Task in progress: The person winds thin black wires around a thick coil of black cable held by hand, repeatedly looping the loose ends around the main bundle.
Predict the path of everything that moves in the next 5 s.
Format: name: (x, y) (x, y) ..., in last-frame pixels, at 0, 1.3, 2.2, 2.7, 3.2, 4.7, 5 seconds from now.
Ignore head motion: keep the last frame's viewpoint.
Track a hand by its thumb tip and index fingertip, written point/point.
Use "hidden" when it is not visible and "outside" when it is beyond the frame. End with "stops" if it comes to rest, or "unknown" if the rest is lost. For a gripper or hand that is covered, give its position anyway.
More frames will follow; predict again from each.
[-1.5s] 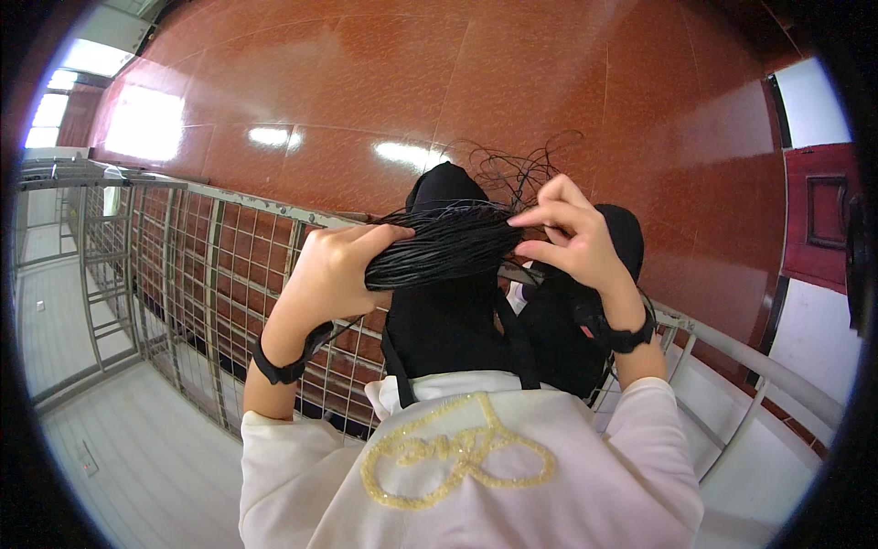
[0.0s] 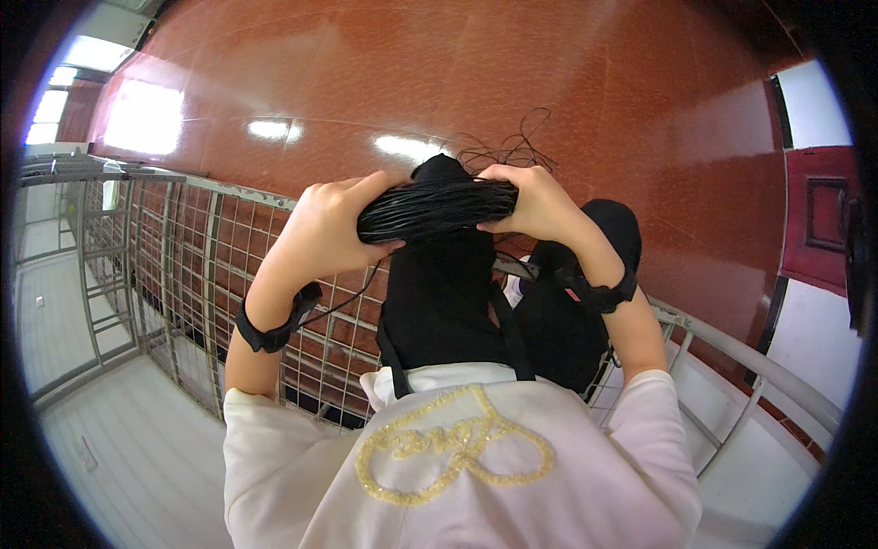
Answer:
coil of thin black cable: (436, 210) (424, 217) (418, 216) (414, 213) (426, 215) (438, 223) (425, 217)
left hand: (396, 243)/(403, 185) (391, 244)/(372, 199) (386, 240)/(368, 195) (379, 234)/(364, 190) (379, 246)/(363, 193) (402, 239)/(379, 204) (385, 235)/(357, 199)
right hand: (482, 227)/(476, 187) (469, 252)/(473, 186) (488, 198)/(500, 198) (471, 240)/(462, 182) (481, 237)/(499, 193) (472, 257)/(500, 157) (462, 255)/(493, 176)

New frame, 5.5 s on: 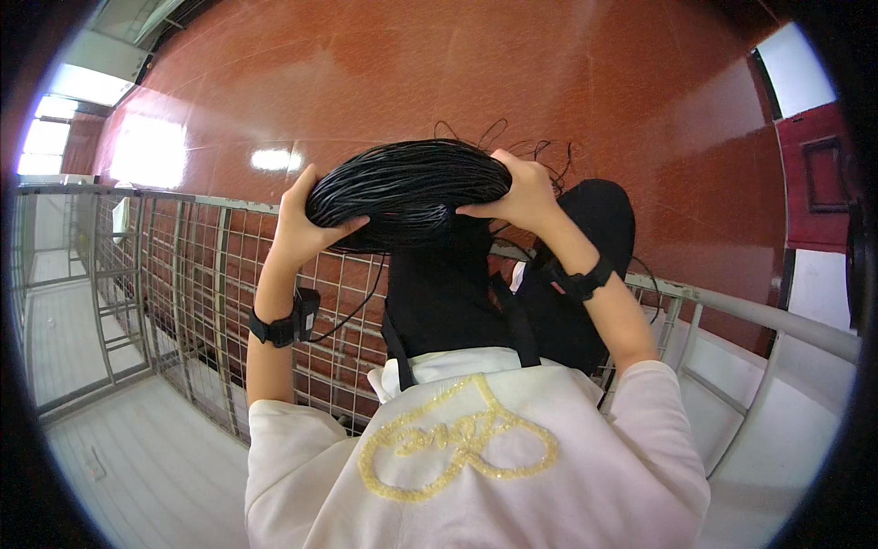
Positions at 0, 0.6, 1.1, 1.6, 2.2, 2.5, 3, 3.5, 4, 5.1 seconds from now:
coil of thin black cable: (407, 192) (443, 181) (443, 185) (447, 188) (444, 187) (435, 191) (413, 192) (420, 207) (425, 208) (434, 206)
left hand: (365, 218)/(334, 191) (434, 196)/(401, 162) (424, 203)/(388, 164) (422, 207)/(386, 165) (422, 202)/(388, 161) (409, 202)/(375, 165) (379, 217)/(341, 186) (432, 233)/(408, 183) (403, 237)/(379, 206) (397, 238)/(374, 203)
right hand: (462, 205)/(481, 165) (456, 196)/(467, 149) (461, 203)/(485, 151) (478, 201)/(509, 146) (465, 215)/(492, 141) (464, 220)/(490, 159) (456, 211)/(479, 164) (432, 209)/(433, 178) (439, 228)/(434, 174) (469, 220)/(486, 173)

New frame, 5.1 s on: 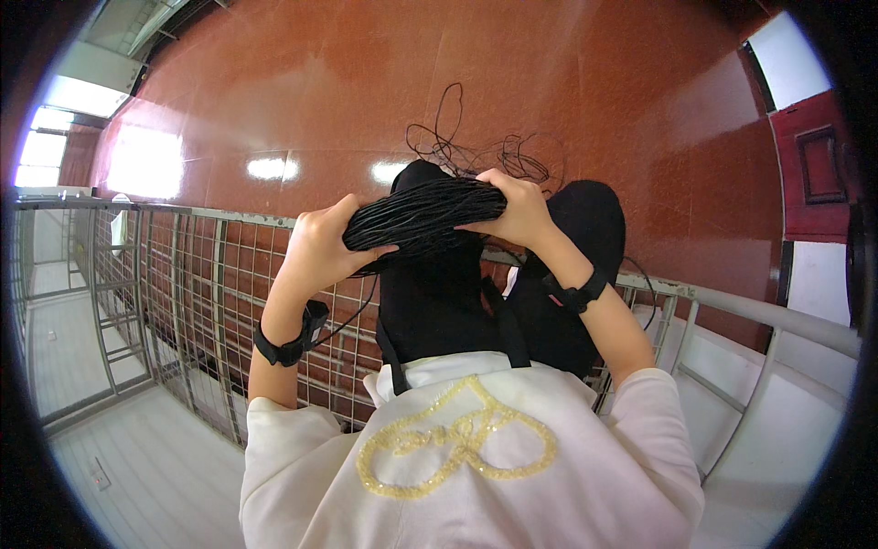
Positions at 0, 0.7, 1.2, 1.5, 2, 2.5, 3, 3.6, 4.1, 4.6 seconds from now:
coil of thin black cable: (421, 215) (405, 213) (425, 222) (428, 217) (436, 213) (441, 209) (439, 212) (441, 209) (441, 219) (445, 217)
left hand: (386, 248)/(362, 215) (411, 237)/(393, 189) (418, 245)/(396, 209) (414, 242)/(391, 210) (418, 237)/(410, 199) (408, 234)/(427, 172) (406, 237)/(426, 177) (412, 231)/(432, 174) (430, 239)/(453, 184) (433, 227)/(460, 172)
right hand: (457, 228)/(473, 181) (414, 223)/(417, 191) (430, 247)/(440, 200) (445, 240)/(454, 180) (447, 245)/(465, 177) (560, 159)/(551, 159) (525, 151)/(505, 147) (571, 198)/(566, 177) (531, 157)/(520, 137) (543, 206)/(522, 192)

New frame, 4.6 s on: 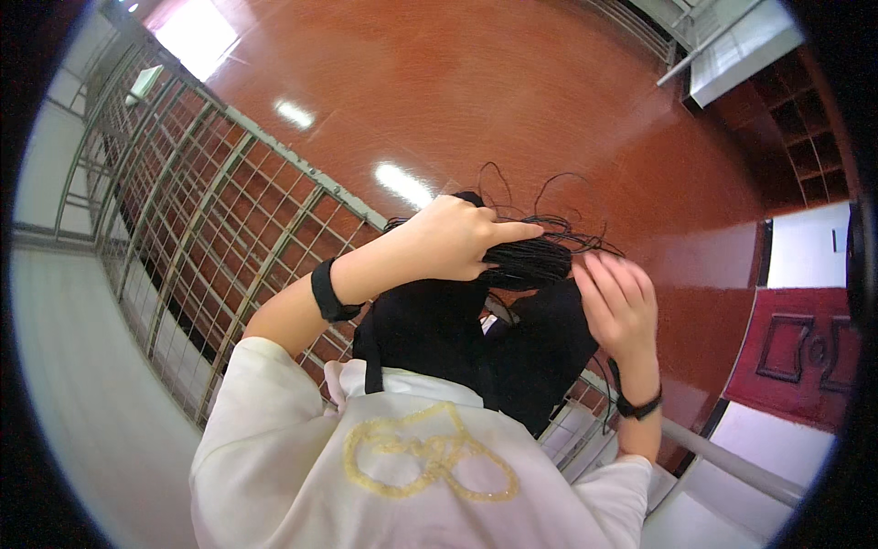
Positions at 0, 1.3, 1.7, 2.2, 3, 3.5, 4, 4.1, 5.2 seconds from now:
right hand: (590, 288)/(581, 271) (731, 430)/(752, 432) (725, 446)/(740, 457) unknown

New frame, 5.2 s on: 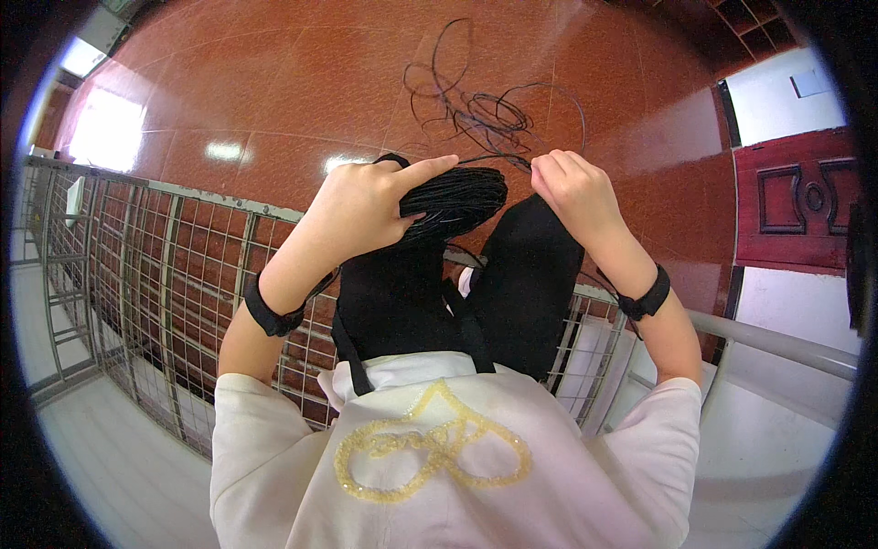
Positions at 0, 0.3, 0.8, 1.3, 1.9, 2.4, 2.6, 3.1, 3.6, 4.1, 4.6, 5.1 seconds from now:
coil of thin black cable: (439, 203) (446, 212) (444, 204) (444, 203) (438, 202) (438, 201) (439, 203) (416, 196) stops
left hand: (413, 216)/(450, 161) (419, 227)/(460, 176) (421, 221)/(457, 170) (422, 218)/(458, 165) (418, 216)/(448, 163) (415, 214)/(450, 159) (418, 214)/(452, 160) (404, 198)/(428, 143) (395, 207)/(420, 150) (399, 206)/(425, 151) stops
right hand: (537, 173)/(546, 177) (532, 185)/(538, 184) (524, 184)/(526, 183) (521, 178)/(521, 163) (513, 174)/(518, 172) (538, 173)/(546, 175) (540, 158)/(550, 164) (524, 168)/(522, 148) (501, 154)/(493, 138) (496, 131)/(503, 144) (497, 127)/(505, 133) (522, 143)/(522, 112)

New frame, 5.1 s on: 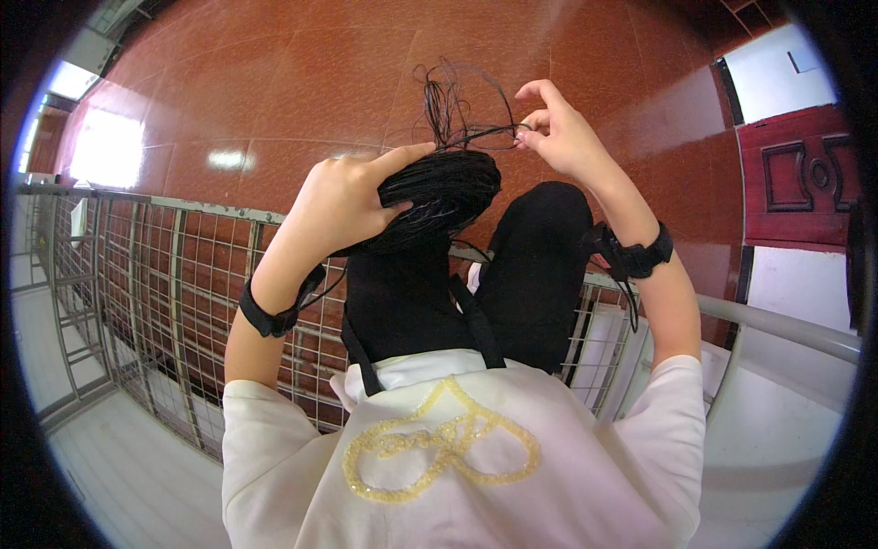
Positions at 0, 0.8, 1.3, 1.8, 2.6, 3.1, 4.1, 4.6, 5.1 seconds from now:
left hand: (401, 206)/(426, 147) (402, 206)/(425, 146) (398, 204)/(423, 146) (401, 223)/(434, 170) (391, 209)/(421, 155) (394, 212)/(418, 158) (386, 216)/(407, 150) (377, 213)/(403, 155) (393, 204)/(427, 147)
right hand: (521, 133)/(518, 101) (534, 110)/(546, 90) (534, 115)/(542, 108) (554, 176)/(549, 171) (540, 191)/(524, 166) (529, 170)/(510, 160) (591, 100)/(581, 107) (558, 143)/(553, 149) (548, 151)/(545, 148)

